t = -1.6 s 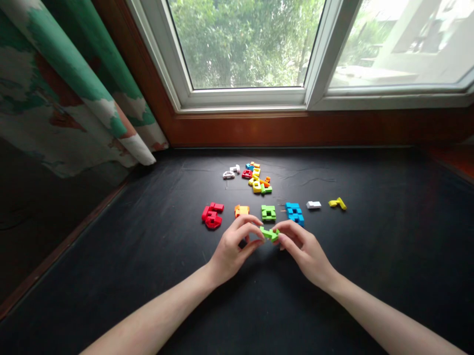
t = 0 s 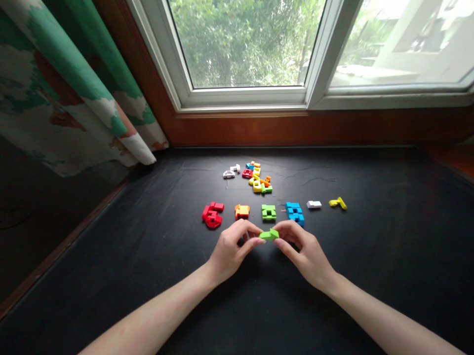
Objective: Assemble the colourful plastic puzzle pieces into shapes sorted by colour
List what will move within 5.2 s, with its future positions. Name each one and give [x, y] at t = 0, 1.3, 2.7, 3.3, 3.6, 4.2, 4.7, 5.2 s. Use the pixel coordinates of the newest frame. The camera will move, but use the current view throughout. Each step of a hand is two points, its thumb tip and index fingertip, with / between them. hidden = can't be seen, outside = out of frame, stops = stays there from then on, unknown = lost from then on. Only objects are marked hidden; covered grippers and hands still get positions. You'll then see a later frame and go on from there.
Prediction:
green puzzle piece: [269, 235] [272, 220] stops
white arched puzzle piece with square hole: [229, 175] [229, 175] [229, 175] [230, 175] [232, 178] [272, 238] stops
left hand: [263, 237]/[261, 238] [275, 261]/[273, 227] [236, 200]/[237, 192] [229, 177]/[227, 176] [230, 183]/[227, 179] [269, 243]/[269, 235] [271, 240]/[270, 232] [268, 237]/[266, 231]
right hand: [274, 239]/[273, 235] [283, 224]/[282, 222] [275, 256]/[263, 258] [275, 256]/[265, 262] [277, 253]/[265, 257] [278, 240]/[274, 235] [277, 241]/[276, 236] [274, 245]/[273, 232]

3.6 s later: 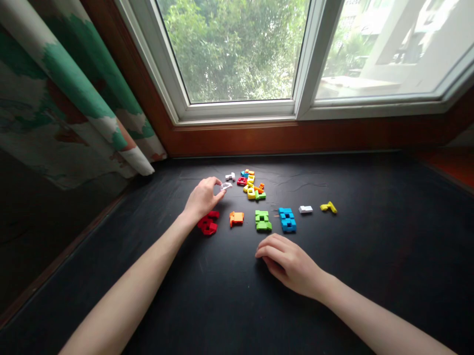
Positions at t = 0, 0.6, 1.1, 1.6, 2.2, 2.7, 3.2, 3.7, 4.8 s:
white arched puzzle piece with square hole: [226, 186] [261, 243] [261, 240] [260, 241] [259, 243] [261, 240] [263, 237] stops
left hand: [224, 191]/[221, 187] [261, 248]/[261, 240] [262, 245]/[262, 237] [260, 242]/[258, 236] [260, 243]/[255, 238] [259, 241]/[256, 235] [262, 245]/[260, 244] [258, 240]/[258, 241] [260, 242]/[259, 234]
right hand: [268, 258]/[257, 262] [269, 245]/[265, 240] [269, 246]/[267, 241] [266, 250]/[264, 237] [266, 248]/[260, 238] [267, 244]/[263, 238] [270, 240]/[270, 235] stops

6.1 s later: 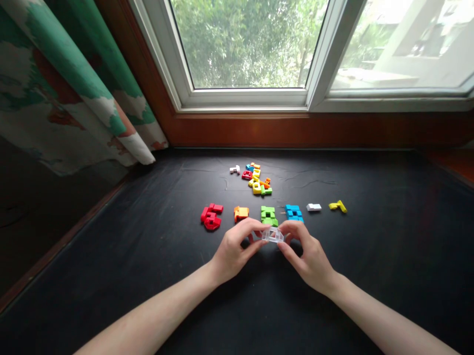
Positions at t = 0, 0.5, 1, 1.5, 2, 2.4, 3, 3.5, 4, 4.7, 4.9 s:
white arched puzzle piece with square hole: [273, 235] [273, 235] [270, 237] [275, 239] [317, 222] [316, 218] [316, 213] stops
white T-shaped puzzle piece: [235, 170] [235, 170] [235, 170] [235, 170] [235, 170] [235, 170] [235, 170] [235, 170] [235, 170] [236, 170] [254, 183]
left hand: [265, 240]/[270, 230] [265, 236]/[267, 232] [267, 239]/[264, 234] [271, 245]/[264, 234] [270, 242]/[266, 235] [269, 242]/[266, 236] [270, 243]/[266, 236] [270, 244]/[267, 237] [241, 187]/[243, 178] [234, 173]/[233, 173] [250, 188]/[246, 188]
right hand: [281, 240]/[280, 234] [280, 240]/[278, 233] [278, 243]/[276, 240] [286, 244]/[280, 234] [327, 224]/[317, 216] [316, 222]/[312, 210] [314, 217]/[312, 204] [315, 218]/[312, 206] [320, 216]/[316, 201] [321, 215]/[315, 205] [310, 226]/[304, 219]

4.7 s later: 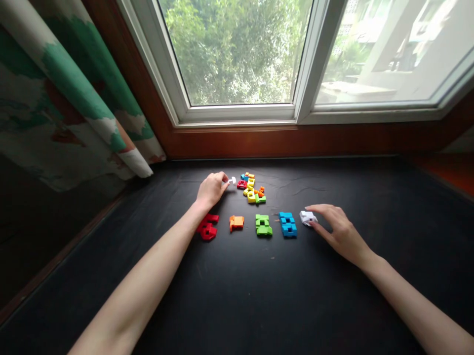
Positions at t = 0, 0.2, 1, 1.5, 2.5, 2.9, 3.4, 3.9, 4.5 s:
white T-shaped puzzle piece: [231, 180] [247, 193] [265, 258] [269, 251] [270, 260] [270, 251] stops
left hand: [229, 184]/[228, 183] [244, 198]/[240, 197] [264, 254]/[263, 247] [269, 263]/[263, 249] [266, 260]/[266, 260] [265, 256]/[267, 244] [266, 260]/[267, 245] [265, 260]/[269, 245] [263, 253]/[269, 243]
right hand: [312, 221]/[306, 211] [302, 232]/[295, 226] [275, 263]/[274, 263] [277, 258]/[278, 259] [282, 257]/[272, 252] [282, 254]/[278, 251] [280, 257]/[277, 256] [277, 259]/[278, 259] [278, 257]/[276, 260]

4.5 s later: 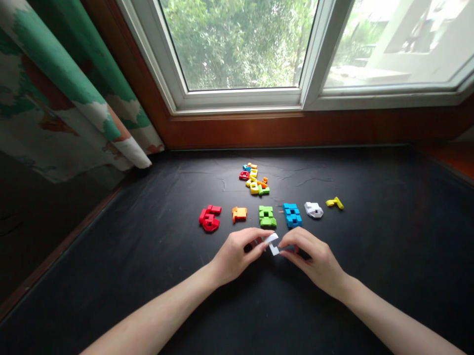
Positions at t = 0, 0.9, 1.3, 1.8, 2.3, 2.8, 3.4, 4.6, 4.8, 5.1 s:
white T-shaped puzzle piece: [273, 244] [277, 246] [275, 242] [276, 241] [277, 245] [275, 246] [274, 250] [275, 251] [274, 251] [277, 256]
left hand: [267, 244]/[274, 235] [272, 249]/[269, 241] [271, 253]/[270, 249] [267, 248]/[270, 247] [267, 249]/[272, 247] [268, 248]/[269, 244] [267, 246]/[273, 241] [272, 254]/[278, 245] [274, 253]/[276, 249] [276, 255]/[274, 252]
right hand: [284, 249]/[281, 251] [284, 243]/[283, 244] [284, 244]/[284, 245] [283, 245]/[285, 243] [286, 252]/[283, 242] [283, 255]/[281, 242] [283, 253]/[280, 252] [283, 254]/[281, 253] [282, 251]/[281, 246] [284, 252]/[279, 250]

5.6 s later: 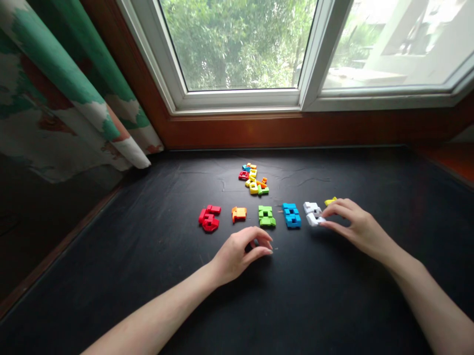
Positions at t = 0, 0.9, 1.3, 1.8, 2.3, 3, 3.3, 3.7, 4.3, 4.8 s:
red puzzle piece with square hole: [243, 176] [243, 176] [243, 176] [243, 176] [244, 175] [261, 218] [268, 234] [270, 242] stops
left hand: [272, 248]/[270, 243] [270, 250]/[270, 245] [270, 253]/[272, 249] [247, 189]/[252, 183] [243, 179]/[243, 175] [258, 220]/[260, 215] [268, 239]/[267, 233] [275, 254]/[268, 241] [273, 245]/[267, 241] [275, 252]/[261, 247]
right hand: [323, 221]/[323, 219] [319, 220]/[311, 207] [326, 218]/[316, 207] [318, 227]/[305, 222] [317, 226]/[304, 224] [288, 240]/[282, 236] [279, 240]/[277, 232] [277, 245]/[274, 240] [281, 242]/[274, 235] [278, 247]/[280, 238]

